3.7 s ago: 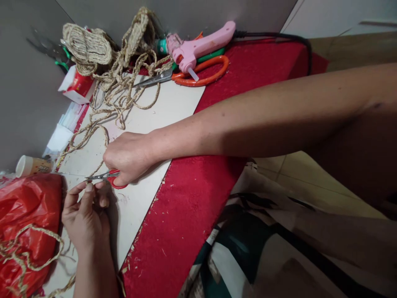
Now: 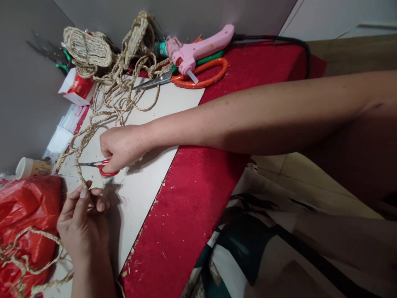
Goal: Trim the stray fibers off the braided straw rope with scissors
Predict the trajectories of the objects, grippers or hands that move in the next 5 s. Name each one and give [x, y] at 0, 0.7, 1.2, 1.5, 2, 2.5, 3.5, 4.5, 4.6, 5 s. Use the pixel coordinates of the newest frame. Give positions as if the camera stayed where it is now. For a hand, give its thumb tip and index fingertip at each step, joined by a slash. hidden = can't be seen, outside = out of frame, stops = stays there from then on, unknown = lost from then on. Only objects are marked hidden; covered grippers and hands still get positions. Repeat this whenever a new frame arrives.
small red-handled scissors: [97, 165] [104, 174] [103, 172] [104, 173] [106, 173] [106, 173] [105, 172] [108, 174] stops
right hand: [106, 170]/[117, 163] [114, 173]/[118, 162] [114, 173]/[113, 164] [114, 169]/[115, 164] [118, 164]/[119, 165] [114, 174]/[113, 165] [115, 175]/[124, 163] [117, 179]/[122, 164] [119, 178]/[124, 165] [120, 179]/[122, 167]

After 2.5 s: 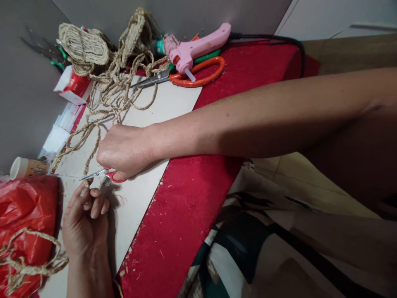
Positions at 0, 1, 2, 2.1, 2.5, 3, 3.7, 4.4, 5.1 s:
small red-handled scissors: [103, 172] [102, 171] [105, 174] [107, 174] [107, 175] [107, 175] [78, 158] [79, 154] [76, 158]
left hand: [90, 190]/[90, 187] [86, 188]/[85, 184] [90, 188]/[80, 188] [90, 187]/[80, 188] [93, 188]/[77, 191] [94, 189]/[75, 189] [95, 187]/[75, 187] [97, 189]/[90, 184] [79, 194]/[94, 187]
right hand: [111, 173]/[111, 165] [112, 174]/[121, 162] [114, 178]/[120, 164] [116, 177]/[122, 164] [117, 178]/[119, 166] [119, 177]/[121, 168] [91, 167]/[111, 160] [92, 169]/[82, 155] [83, 169]/[81, 160]

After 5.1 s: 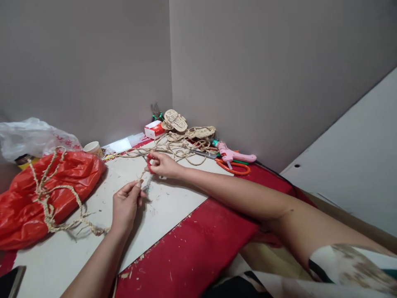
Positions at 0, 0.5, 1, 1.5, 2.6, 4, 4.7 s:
small red-handled scissors: [147, 161] [160, 187] [160, 188] [161, 191] [162, 178] [181, 152] [176, 151]
braided straw rope: [141, 178] [141, 179] [146, 182] [146, 186] [141, 179] [171, 189] [164, 187]
left hand: [143, 182]/[143, 184] [141, 185]/[140, 186] [142, 189]/[142, 187] [142, 191]/[147, 192] [138, 184]/[137, 182] [171, 195]/[172, 198] [164, 192]/[161, 195]
right hand: [146, 169]/[147, 163] [163, 198]/[177, 195] [164, 197]/[177, 196] [164, 200]/[178, 197] [163, 189]/[179, 184] [174, 147]/[176, 161] [167, 152]/[168, 161]

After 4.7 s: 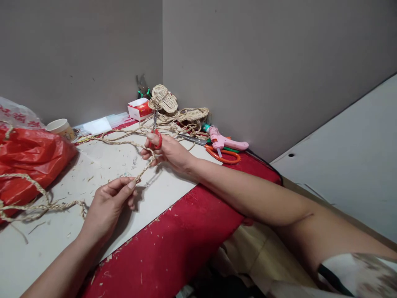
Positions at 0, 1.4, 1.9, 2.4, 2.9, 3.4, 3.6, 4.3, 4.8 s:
small red-handled scissors: [156, 133] [139, 175] [138, 173] [138, 174] [138, 176] [140, 169] [144, 159] [157, 137] [157, 136]
braided straw rope: [139, 177] [117, 172] [119, 173] [119, 174] [120, 174] [120, 173] [121, 172] [134, 176] [136, 175]
left hand: [139, 183]/[136, 186] [118, 181]/[115, 176] [120, 185]/[117, 182] [121, 185]/[117, 184] [122, 185]/[119, 180] [121, 183]/[120, 179] [121, 180]/[122, 178] [137, 182]/[134, 184] [134, 180]/[140, 181]
right hand: [143, 134]/[146, 146] [147, 184]/[149, 173] [146, 181]/[149, 169] [145, 182]/[150, 171] [145, 185]/[151, 177] [147, 177]/[155, 177] [142, 171]/[158, 171] [151, 131]/[152, 148] [150, 133]/[153, 149]

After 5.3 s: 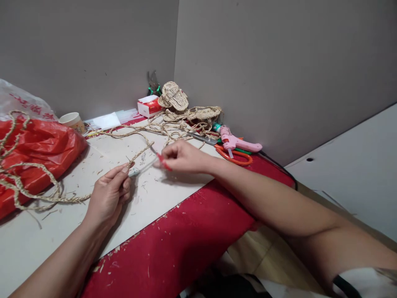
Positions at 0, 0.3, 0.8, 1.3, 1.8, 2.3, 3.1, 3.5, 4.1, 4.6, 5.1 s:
small red-handled scissors: [159, 156] [151, 170] [151, 172] [151, 174] [152, 173] [148, 177] [150, 177] [150, 175] [161, 142] [163, 139] [165, 135]
braided straw rope: [132, 163] [134, 163] [134, 164] [135, 166] [132, 166] [131, 167] [135, 167] [134, 167] [146, 173] [156, 180] [155, 176]
left hand: [133, 169]/[132, 168] [135, 169]/[134, 167] [137, 169]/[135, 168] [135, 169]/[136, 170] [132, 170]/[132, 171] [131, 170]/[132, 174] [139, 173]/[134, 176] [137, 171]/[133, 174] [148, 182]/[148, 178] [155, 191]/[156, 188] [156, 183]/[155, 188]
right hand: [153, 168]/[173, 167] [158, 179]/[169, 179] [159, 181]/[169, 178] [160, 181]/[167, 181] [159, 179]/[166, 182] [155, 182]/[163, 179] [155, 185]/[164, 181] [156, 181]/[165, 184] [154, 141]/[155, 157] [158, 138]/[167, 156] [160, 135]/[163, 155]

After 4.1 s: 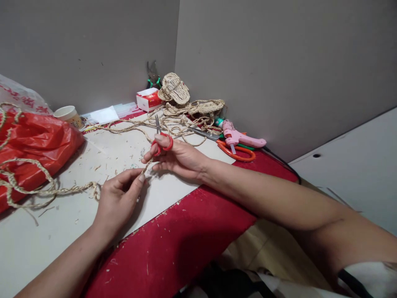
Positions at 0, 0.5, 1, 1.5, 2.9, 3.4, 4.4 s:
small red-handled scissors: [160, 137] [162, 134] [165, 129] [178, 112] [165, 130] [170, 121] [171, 139]
braided straw rope: [145, 169] [155, 176] [154, 173] [138, 160] [147, 174] [152, 171] [135, 165]
left hand: [147, 178]/[147, 174] [155, 188]/[155, 185] [155, 180]/[154, 185] [134, 167]/[134, 168] [153, 179]/[147, 175] [160, 186]/[150, 168] [135, 170]/[137, 172]
right hand: [153, 135]/[154, 152] [157, 132]/[166, 152] [160, 129]/[162, 150] [167, 110]/[162, 127] [160, 126]/[161, 143] [163, 119]/[167, 139] [163, 154]/[175, 161]

